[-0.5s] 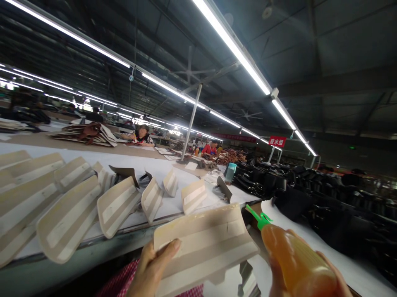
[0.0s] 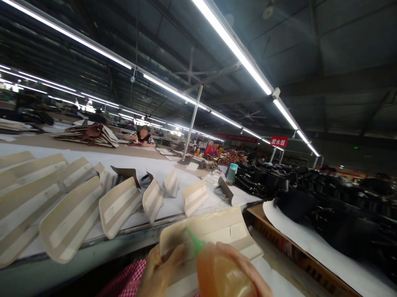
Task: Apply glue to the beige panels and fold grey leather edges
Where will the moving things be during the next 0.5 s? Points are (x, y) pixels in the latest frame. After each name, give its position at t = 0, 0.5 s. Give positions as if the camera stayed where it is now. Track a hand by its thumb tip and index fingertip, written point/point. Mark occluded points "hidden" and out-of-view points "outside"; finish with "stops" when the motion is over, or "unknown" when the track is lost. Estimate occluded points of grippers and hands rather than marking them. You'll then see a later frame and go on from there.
orange glue bottle with green nozzle: (222, 272) (258, 246)
beige panel with grey leather backing: (208, 238) (200, 249)
right hand: (237, 287)/(234, 257) (243, 245)/(274, 233)

